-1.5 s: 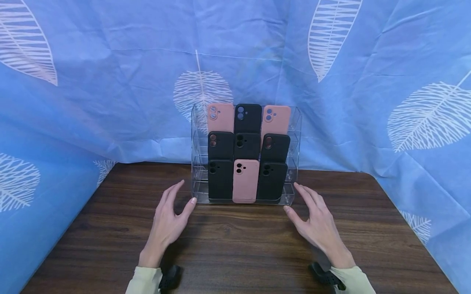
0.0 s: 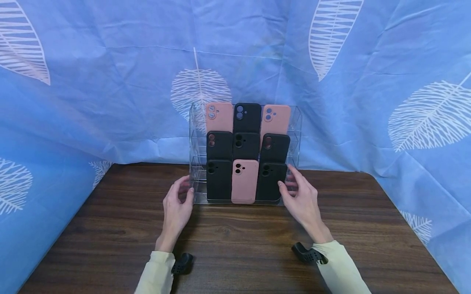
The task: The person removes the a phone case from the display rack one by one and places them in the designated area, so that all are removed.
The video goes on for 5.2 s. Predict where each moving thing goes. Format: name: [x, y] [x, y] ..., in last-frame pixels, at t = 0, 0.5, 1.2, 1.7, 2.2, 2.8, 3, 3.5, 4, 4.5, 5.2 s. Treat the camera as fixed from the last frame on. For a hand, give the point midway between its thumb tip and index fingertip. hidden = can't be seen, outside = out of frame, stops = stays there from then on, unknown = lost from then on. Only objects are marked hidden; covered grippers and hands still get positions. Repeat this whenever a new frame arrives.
black phone case: [271, 181] [271, 183] [271, 183] [275, 176] [270, 188] [253, 211] [248, 214] [242, 220] [236, 226] [231, 229] [223, 230]
right hand: [289, 175] [288, 174] [288, 174] [294, 166] [291, 172] [270, 191] [264, 195] [257, 200] [249, 206] [243, 212] [237, 213]

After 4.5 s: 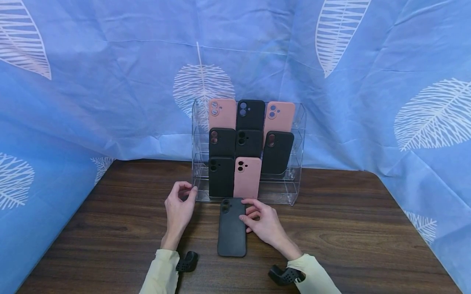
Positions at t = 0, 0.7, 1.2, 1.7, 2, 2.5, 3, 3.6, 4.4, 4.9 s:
right hand: [246, 210] [239, 211] [242, 211] [246, 206] [253, 197] [267, 180] [268, 175] stops

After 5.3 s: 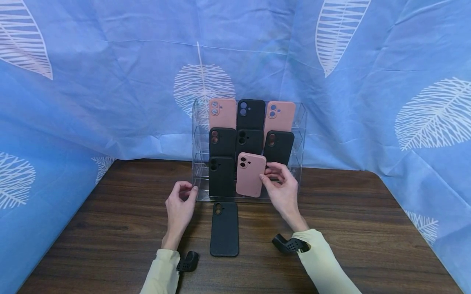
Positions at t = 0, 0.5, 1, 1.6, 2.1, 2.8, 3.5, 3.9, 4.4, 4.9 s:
pink phone case: [250, 175] [250, 182] [249, 193] [249, 208] [253, 217] [253, 226] stops
right hand: [270, 171] [269, 176] [270, 185] [268, 198] [272, 204] [268, 211] [267, 215] [267, 215] [268, 205] [265, 189]

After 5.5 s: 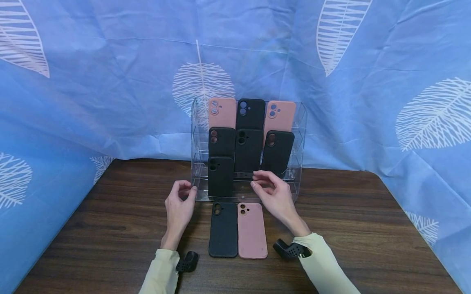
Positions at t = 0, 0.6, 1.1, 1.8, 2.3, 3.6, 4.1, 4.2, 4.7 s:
black phone case: [221, 177] [221, 177] [221, 177] [221, 177] [221, 179] [236, 178] [244, 188] [246, 190] [253, 202]
right hand: [259, 179] [251, 174] [243, 172] [238, 170] [238, 170] [255, 170] [265, 177] [266, 178] [273, 185]

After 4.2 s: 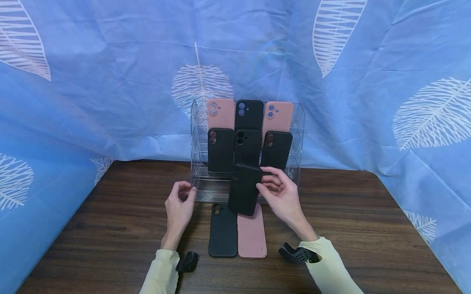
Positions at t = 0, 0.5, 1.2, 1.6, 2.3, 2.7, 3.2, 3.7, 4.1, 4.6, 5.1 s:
black phone case: [245, 190] [252, 201] [272, 213] [279, 220] [281, 226] [280, 228] [279, 230] stops
right hand: [265, 178] [272, 184] [290, 192] [295, 198] [294, 204] [292, 209] [291, 211] [288, 212] [288, 212] [294, 202] [299, 183]

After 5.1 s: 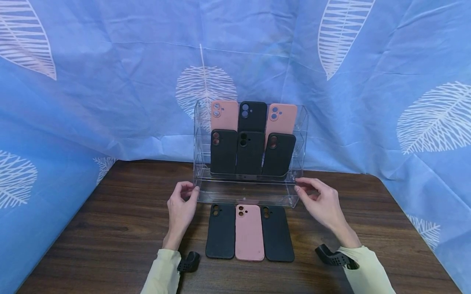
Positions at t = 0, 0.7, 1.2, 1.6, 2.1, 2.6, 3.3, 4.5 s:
black phone case: [279, 154] [279, 154] [279, 154] [279, 154] [279, 154] [279, 156] [279, 160] [281, 168]
right hand: [302, 185] [301, 163] [301, 151] [300, 146] [297, 143] [297, 146] [297, 150] [305, 159]

